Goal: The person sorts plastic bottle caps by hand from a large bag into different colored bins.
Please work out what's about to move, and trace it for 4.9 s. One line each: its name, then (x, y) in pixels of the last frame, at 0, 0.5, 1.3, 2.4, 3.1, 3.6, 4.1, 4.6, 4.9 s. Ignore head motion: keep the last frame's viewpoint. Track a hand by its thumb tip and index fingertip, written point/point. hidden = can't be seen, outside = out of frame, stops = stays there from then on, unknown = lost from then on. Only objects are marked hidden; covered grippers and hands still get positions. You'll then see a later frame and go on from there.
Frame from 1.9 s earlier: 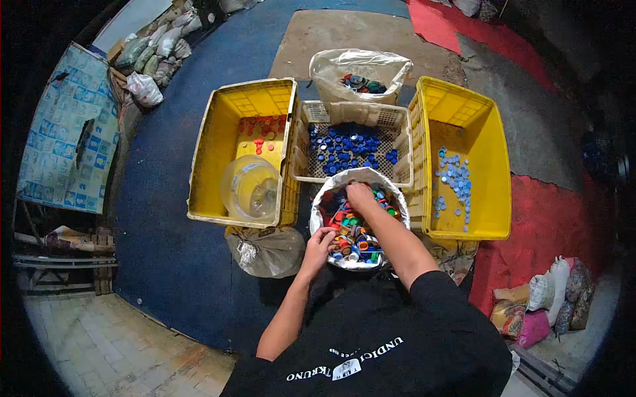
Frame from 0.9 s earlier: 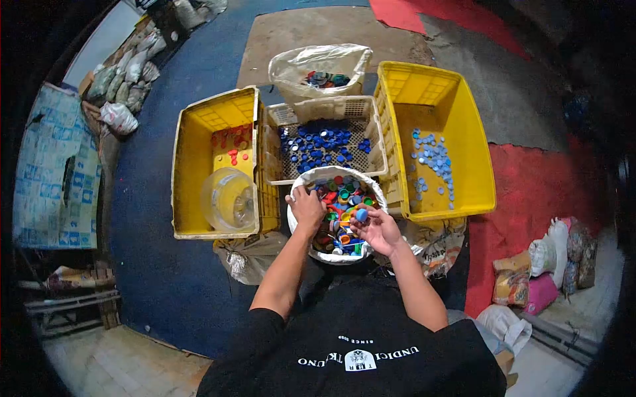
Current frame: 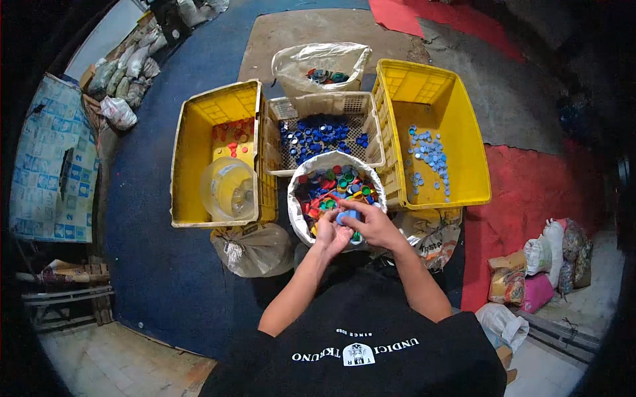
left hand: (336, 210)/(345, 207) (342, 212)/(353, 208) (398, 178)/(405, 182) (324, 203)/(326, 199) (343, 193)/(344, 191) (323, 217)/(312, 212) (323, 225)/(315, 215) (324, 227)/(321, 219) (307, 217)/(318, 217)
right hand: (346, 217)/(344, 204) (344, 225)/(346, 198) (436, 202)/(429, 195) (333, 212)/(335, 201) (338, 239)/(338, 232) (351, 185)/(356, 183) (342, 191)/(345, 183) (346, 189)/(348, 180) (333, 205)/(337, 191)

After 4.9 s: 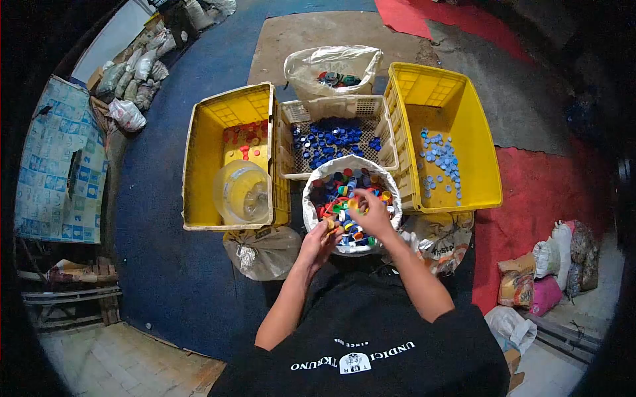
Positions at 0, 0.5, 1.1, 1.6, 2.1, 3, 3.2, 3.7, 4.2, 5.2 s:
handful of yellow bottle caps: (331, 225) (329, 237) (317, 242) (334, 232) (230, 137) hidden hidden hidden hidden hidden
left hand: (323, 221)/(334, 221) (323, 224)/(333, 222) (308, 230)/(321, 225) (325, 217)/(339, 214) (231, 161)/(250, 158) (337, 250)/(331, 238) (336, 250)/(329, 238) (326, 227)/(332, 217) (338, 223)/(334, 218) (317, 244)/(320, 238)
right hand: (350, 209)/(354, 196) (372, 203)/(374, 197) (356, 194)/(357, 191) (342, 237)/(342, 224) (297, 197)/(297, 180) (372, 191)/(370, 189) (372, 199)/(371, 197) (372, 218)/(375, 218) (373, 222)/(375, 219) (379, 201)/(379, 194)

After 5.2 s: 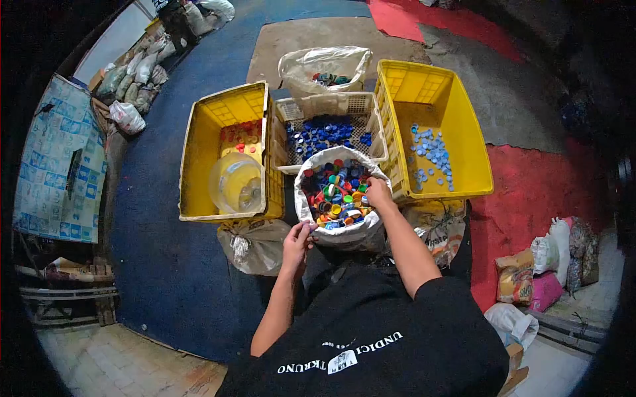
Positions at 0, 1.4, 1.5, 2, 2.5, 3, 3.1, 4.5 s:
handful of dark blue bottle caps: hidden (391, 223) (392, 223) (365, 218) (350, 208) hidden hidden hidden
left hand: (306, 223)/(309, 219) (342, 203)/(329, 198) (344, 202)/(332, 196) (359, 219)/(353, 201) (346, 211)/(342, 203) (322, 187)/(319, 180) (335, 215)/(332, 206) (343, 254)/(338, 251)
right hand: (369, 187)/(368, 181) (393, 209)/(384, 209) (395, 209)/(386, 209) (371, 202)/(361, 204) (348, 192)/(343, 192) (357, 174)/(356, 171) (352, 194)/(352, 189) (335, 234)/(334, 226)

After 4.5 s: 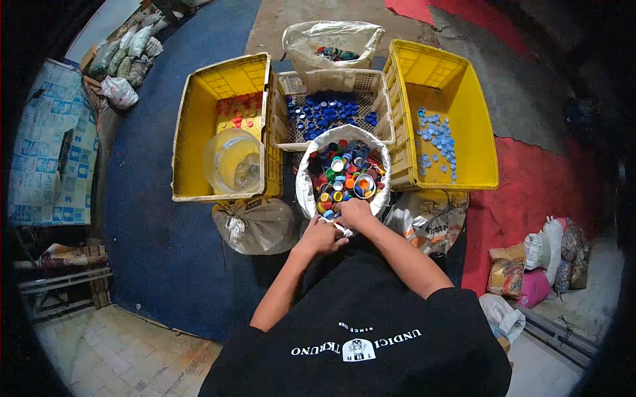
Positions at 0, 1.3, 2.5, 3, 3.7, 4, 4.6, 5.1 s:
handful of dark blue bottle caps: hidden (310, 204) (339, 149) hidden hidden hidden hidden hidden
large white jar lid: (365, 186) (365, 186) (365, 186) (365, 186) (354, 155) stops
left hand: (347, 243)/(341, 239) (304, 192)/(311, 190) (325, 136)/(338, 136) (322, 183)/(322, 175) (354, 235)/(342, 234) (349, 231)/(337, 236) (333, 217)/(330, 208) (338, 207)/(325, 207)
right hand: (338, 220)/(337, 211) (353, 200)/(350, 192) (349, 149)/(346, 145) (372, 173)/(373, 167) (359, 173)/(369, 157) (351, 211)/(352, 204) stops

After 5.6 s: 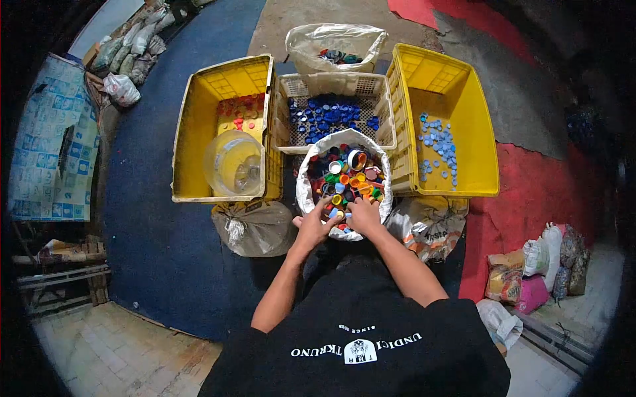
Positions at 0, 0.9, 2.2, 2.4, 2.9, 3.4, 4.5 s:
handful of light blue bottle caps: (335, 213) (342, 208) (317, 215) (326, 211) (400, 196) hidden hidden
left hand: (342, 217)/(332, 204) (333, 200)/(343, 198) (307, 200)/(320, 198) (313, 196)/(329, 194) (394, 178)/(405, 185) (356, 192)/(361, 187) (344, 197)/(343, 196)
right hand: (349, 218)/(350, 210) (351, 209)/(346, 201) (342, 192)/(347, 186) (351, 195)/(355, 191) (411, 197)/(408, 195) (409, 200)/(408, 196) (374, 187)/(372, 173)

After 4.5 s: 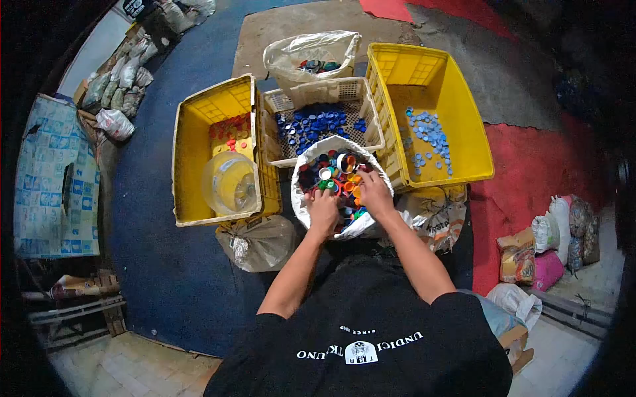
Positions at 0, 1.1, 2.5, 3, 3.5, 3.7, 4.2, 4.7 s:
handful of red bottle caps: hidden (325, 228) (310, 229) (312, 226) (315, 224) (316, 223) (320, 224) (214, 128)
left hand: (337, 202)/(337, 200) (331, 219)/(329, 215) (304, 208)/(310, 213) (337, 251)/(335, 246) (320, 216)/(329, 223) (308, 202)/(321, 203) (307, 207)/(325, 202) (224, 157)/(234, 151)
right hand: (364, 187)/(361, 174) (358, 206)/(360, 200) (363, 202)/(365, 199) (359, 209)/(361, 206) (344, 204)/(346, 200) (340, 206)/(343, 201) (330, 215)/(329, 209) (324, 187)/(324, 181)

